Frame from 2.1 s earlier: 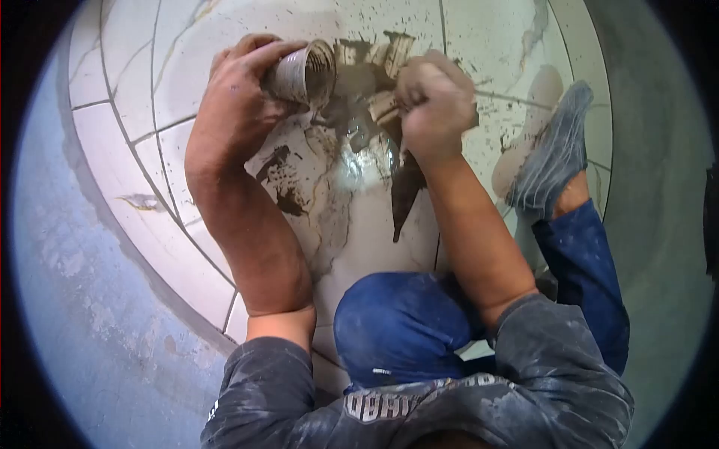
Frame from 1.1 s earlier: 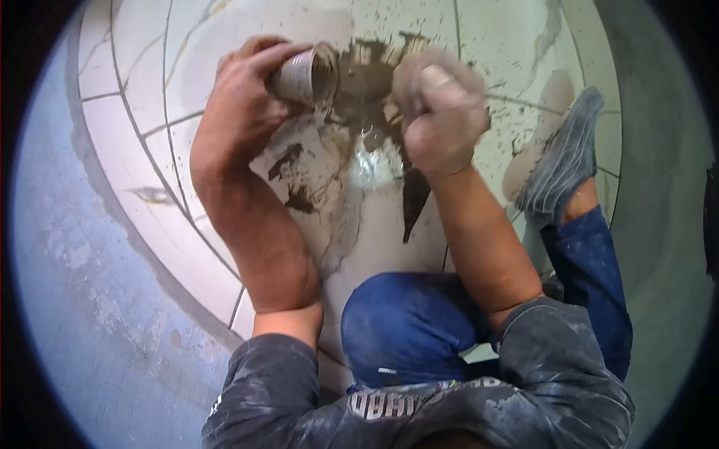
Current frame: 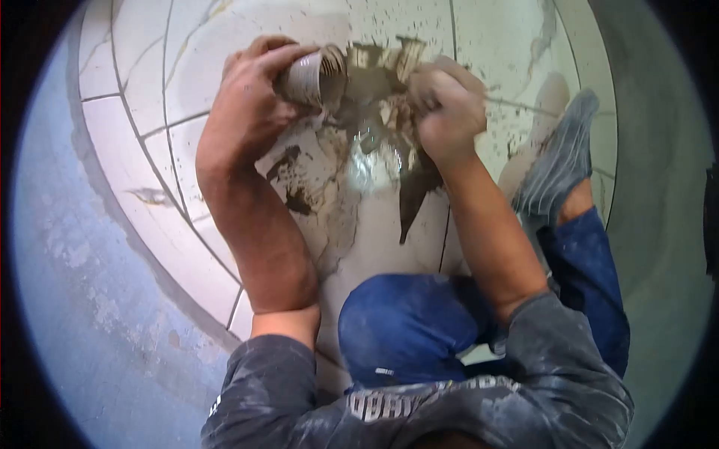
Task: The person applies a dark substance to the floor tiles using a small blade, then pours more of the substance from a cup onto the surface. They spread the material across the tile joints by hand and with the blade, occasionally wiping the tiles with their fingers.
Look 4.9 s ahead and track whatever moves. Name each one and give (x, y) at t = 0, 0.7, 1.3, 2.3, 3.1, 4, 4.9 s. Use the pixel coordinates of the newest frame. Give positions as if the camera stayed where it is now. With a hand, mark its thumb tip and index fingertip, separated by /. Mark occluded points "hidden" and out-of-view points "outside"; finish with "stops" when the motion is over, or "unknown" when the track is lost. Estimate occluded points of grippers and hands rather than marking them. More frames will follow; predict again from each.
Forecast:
clear plastic cup of grout: (312, 79) (314, 77) (308, 77) (261, 55) (275, 56) (449, 123) (448, 135)
left hand: (304, 97)/(314, 39) (303, 104)/(315, 46) (298, 104)/(308, 51) (288, 72)/(267, 38) (300, 68)/(285, 27) (416, 136)/(464, 104) (419, 144)/(462, 113)
right hand: (434, 74)/(430, 97) (432, 87)/(423, 111) (424, 93)/(414, 101) (448, 85)/(441, 111) (452, 74)/(433, 101) (592, 158)/(574, 176) (597, 158)/(578, 174)

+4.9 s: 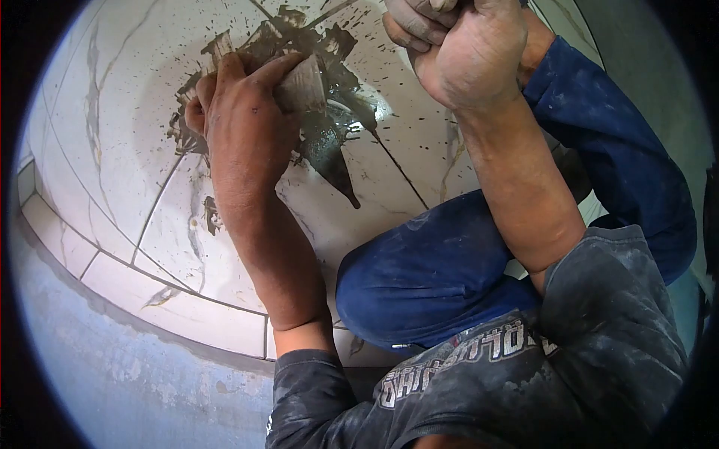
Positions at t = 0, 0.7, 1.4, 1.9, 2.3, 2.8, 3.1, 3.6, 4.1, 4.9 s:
clear plastic cup of grout: (299, 85) (280, 96) (107, 170) (106, 173) (101, 180) (101, 178) (100, 179) (95, 189) (90, 203) (90, 209)
left hand: (281, 118)/(293, 56) (266, 124)/(265, 65) (130, 157)/(107, 142) (131, 159)/(109, 146) (124, 165)/(104, 152) (125, 164)/(103, 150) (122, 166)/(96, 157) (111, 169)/(92, 164) (105, 180)/(88, 180) (102, 180)/(86, 184)
right hand: outside outside/(417, 19) (181, 95)/(209, 109) (184, 100)/(214, 110) (183, 90)/(209, 100) (192, 92)/(214, 101) (179, 96)/(206, 106) (175, 96)/(203, 109) (189, 85)/(207, 103) (175, 82)/(201, 100)

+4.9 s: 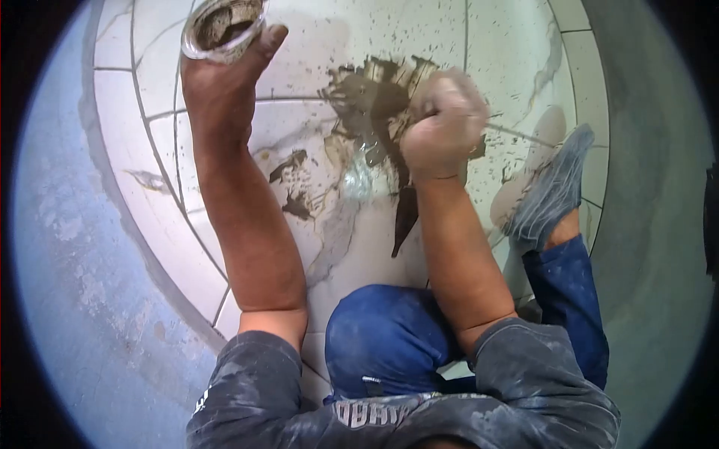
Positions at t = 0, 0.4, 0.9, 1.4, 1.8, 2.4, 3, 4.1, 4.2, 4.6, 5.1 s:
right hand: (446, 84)/(439, 113) (444, 98)/(433, 123) (436, 95)/(430, 119) (422, 101)/(413, 127) (429, 101)/(416, 126) (426, 103)/(417, 126) (430, 101)/(419, 125) (465, 149)/(472, 118) (463, 150)/(469, 119) (458, 151)/(465, 119) (409, 148)/(411, 117)

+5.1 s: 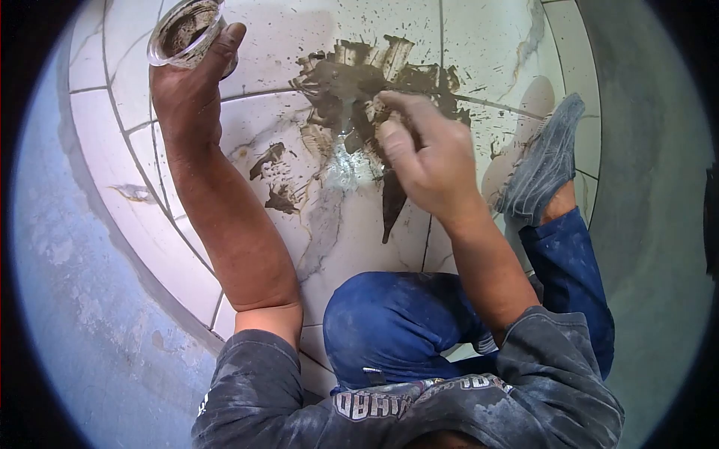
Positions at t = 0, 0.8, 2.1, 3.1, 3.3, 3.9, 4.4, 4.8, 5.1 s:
clear plastic cup of grout: (188, 33) (191, 36) (211, 30) (205, 32) stops
left hand: (235, 26)/(206, 12) (237, 37)/(209, 19) (253, 29)/(227, 12) (253, 27)/(219, 15) (252, 25)/(219, 13) (254, 24)/(220, 13) stops
right hand: (386, 129)/(386, 97) (397, 82)/(390, 110) (470, 181)/(482, 154) (420, 184)/(444, 144) (421, 185)/(443, 145) (426, 136)/(451, 102) (392, 128)/(422, 91) (369, 124)/(399, 89) (396, 121)/(421, 95)

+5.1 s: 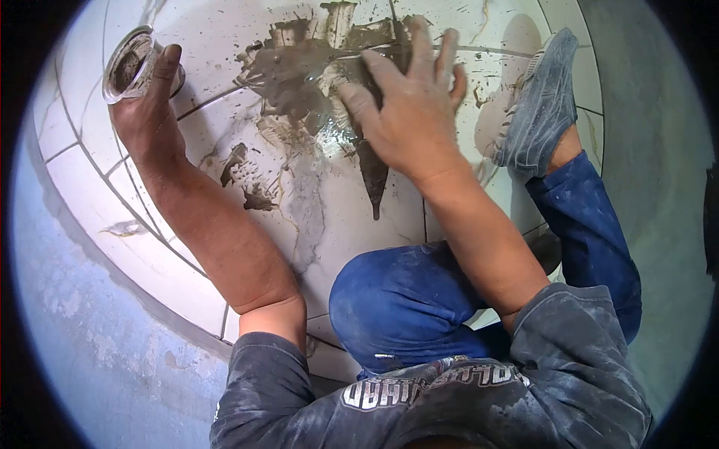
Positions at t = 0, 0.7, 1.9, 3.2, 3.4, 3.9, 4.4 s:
clear plastic cup of grout: (134, 65) (132, 71) (132, 73) (148, 80) stops
left hand: (176, 44)/(146, 43) (174, 53)/(127, 52) (165, 57)/(118, 60) unknown
right hand: (348, 90)/(373, 55) (338, 92)/(363, 51) (281, 120)/(300, 71) (452, 161)/(449, 131) (443, 180)/(436, 148) (441, 201)/(428, 173) (545, 214)/(561, 180)

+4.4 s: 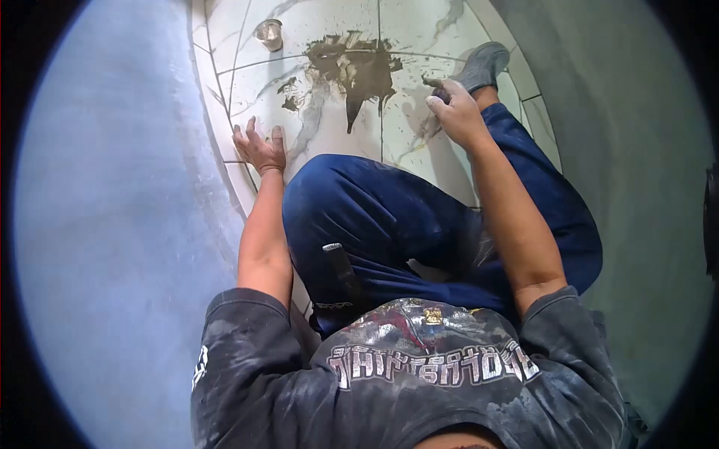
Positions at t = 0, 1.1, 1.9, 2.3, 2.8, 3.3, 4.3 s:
small dark scraper blade: (440, 97) (345, 119) (330, 89) (309, 35) (355, 64) (374, 93) (375, 108)
left hand: (278, 127)/(252, 117) (308, 202)/(288, 174) (304, 200)/(283, 179) (324, 210)/(293, 208) (312, 197)/(280, 195) (277, 187)/(241, 184) (313, 273)/(276, 256)
right hand: (430, 89)/(430, 66) (348, 117)/(342, 115) (341, 88)/(338, 90) (305, 41)/(300, 39) (370, 61)/(362, 62) (382, 85)/(370, 89) (383, 103)/(373, 102)

